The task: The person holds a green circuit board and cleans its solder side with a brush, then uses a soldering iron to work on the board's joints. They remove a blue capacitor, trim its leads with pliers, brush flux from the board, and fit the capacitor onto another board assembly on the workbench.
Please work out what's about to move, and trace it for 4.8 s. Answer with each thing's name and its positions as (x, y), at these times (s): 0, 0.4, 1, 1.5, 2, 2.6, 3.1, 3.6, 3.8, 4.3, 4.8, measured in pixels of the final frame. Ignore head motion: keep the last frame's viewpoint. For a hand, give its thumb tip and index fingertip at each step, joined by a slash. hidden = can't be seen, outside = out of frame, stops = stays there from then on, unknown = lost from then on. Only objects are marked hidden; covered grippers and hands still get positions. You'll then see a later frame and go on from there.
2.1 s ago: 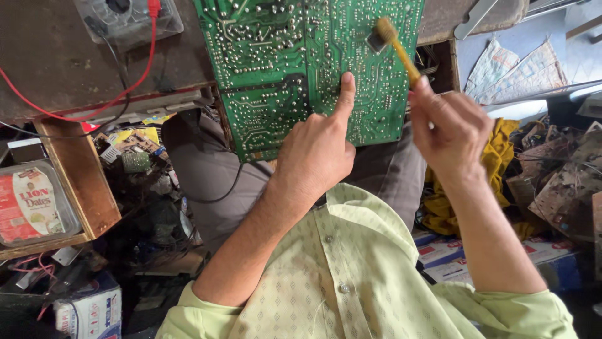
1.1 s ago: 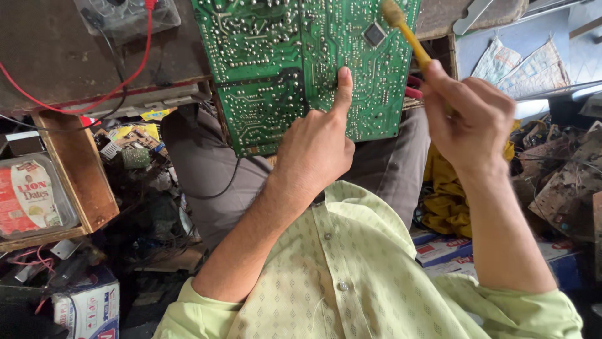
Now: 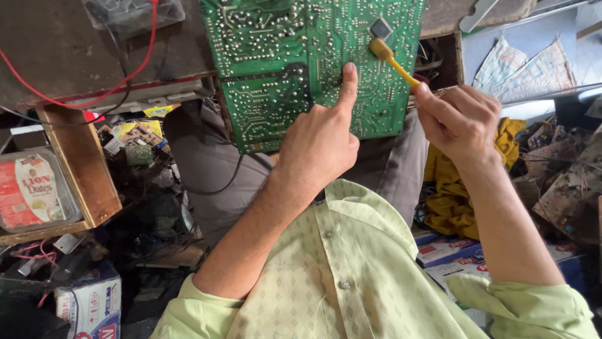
green circuit board: (312, 55) (310, 53) (309, 54) (309, 54) (309, 54) (309, 55) (308, 40) (324, 39) stops
yellow brush: (399, 68) (407, 58) (403, 41) (394, 43) (411, 28) (389, 80) outside outside stops
blue capacitor: hidden hidden hidden hidden hidden hidden hidden (288, 158) (264, 145) (267, 136) (275, 117)
left hand: (344, 137)/(341, 61) (343, 137)/(341, 61) (340, 138)/(340, 61) (342, 140)/(342, 63) (342, 139)/(339, 62) (340, 139)/(342, 63) (338, 140)/(340, 66) (295, 161)/(289, 117) (274, 148)/(265, 123) (278, 144)/(267, 118) (282, 128)/(274, 103)
right hand: (418, 89)/(413, 88) (429, 82)/(425, 87) (420, 74)/(413, 66) (414, 73)/(410, 69) (423, 62)/(418, 59) (424, 91)/(419, 100) (491, 25)/(488, 23) unknown

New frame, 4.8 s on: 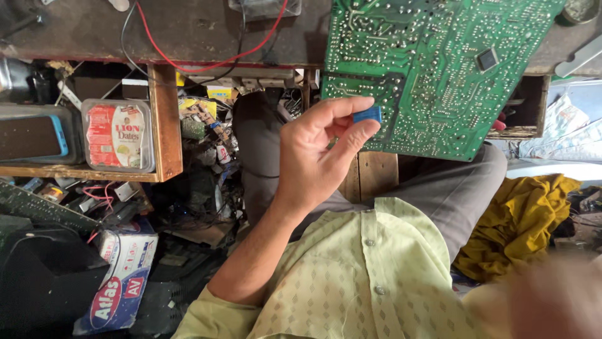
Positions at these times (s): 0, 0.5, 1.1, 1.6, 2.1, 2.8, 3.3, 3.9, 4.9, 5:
green circuit board: (428, 58) (428, 58) (428, 58) (428, 58) (427, 58) (419, 78) (478, 10) (491, 97) (479, 107) (479, 105)
blue capacitor: (367, 116) (384, 120) (396, 136) (499, 153) (481, 129) (363, 135) (428, 141) (528, 150) outside outside
left hand: (371, 127)/(368, 103) (376, 128)/(379, 116) (394, 146)/(381, 143) (310, 69)/(303, 49) (323, 45)/(321, 42) (433, 83)/(435, 79) (504, 30)/(506, 30) (524, 168)/(517, 175) (529, 181)/(524, 181) (530, 182)/(525, 183)
right hand: (449, 253)/(469, 240) (387, 134)/(385, 120) (410, 139)/(399, 126) (486, 160)/(497, 144) (471, 139)/(481, 121) (360, 146)/(357, 131) (345, 106)/(338, 80) (530, 162)/(546, 133) outside outside

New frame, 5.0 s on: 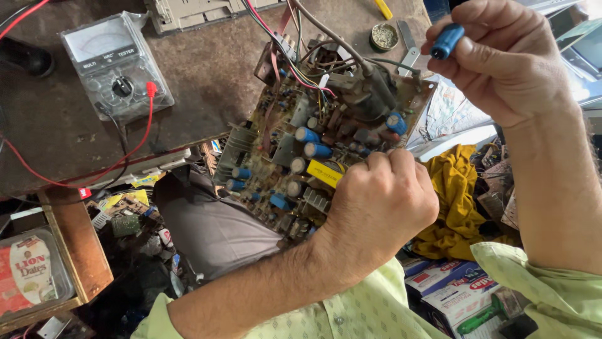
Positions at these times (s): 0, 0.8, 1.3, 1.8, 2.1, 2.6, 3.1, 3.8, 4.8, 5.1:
blue capacitor: (447, 40) (421, 75) (406, 95) (407, 95) (407, 95) (402, 90) (404, 92) (408, 93) (413, 163) (428, 175)
left hand: (396, 180)/(392, 182) (398, 172)/(393, 175) (393, 173)/(393, 171) (393, 175)/(392, 172) (392, 177)/(391, 173) (393, 170)/(390, 171) (385, 176)/(385, 169) (388, 184)/(387, 186) (386, 174)/(383, 171) (382, 180)/(382, 171)
right hand: (469, 43)/(466, 21) (411, 108)/(401, 95) (414, 91)/(403, 81) (426, 83)/(403, 82) (426, 83)/(403, 84) (425, 87)/(402, 79) (423, 109)/(394, 82) (409, 108)/(418, 86) (427, 172)/(414, 156) (441, 185)/(425, 163)

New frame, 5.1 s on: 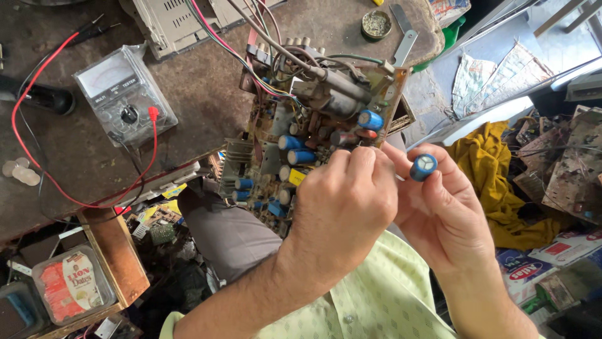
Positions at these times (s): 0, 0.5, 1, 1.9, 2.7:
green circuit board: (315, 146) (321, 142) (332, 139) (347, 168) (343, 166)
blue capacitor: (423, 168) (408, 156) (401, 177) (376, 70) (350, 55)
left hand: (376, 177)/(374, 169) (405, 182)/(437, 143) (401, 206)/(421, 188) (376, 89)/(389, 51) (340, 67)/(349, 43)
right hand: (437, 178)/(420, 155) (422, 177)/(409, 152) (415, 183)/(396, 149) (416, 193)/(407, 158) (412, 189)/(399, 152)

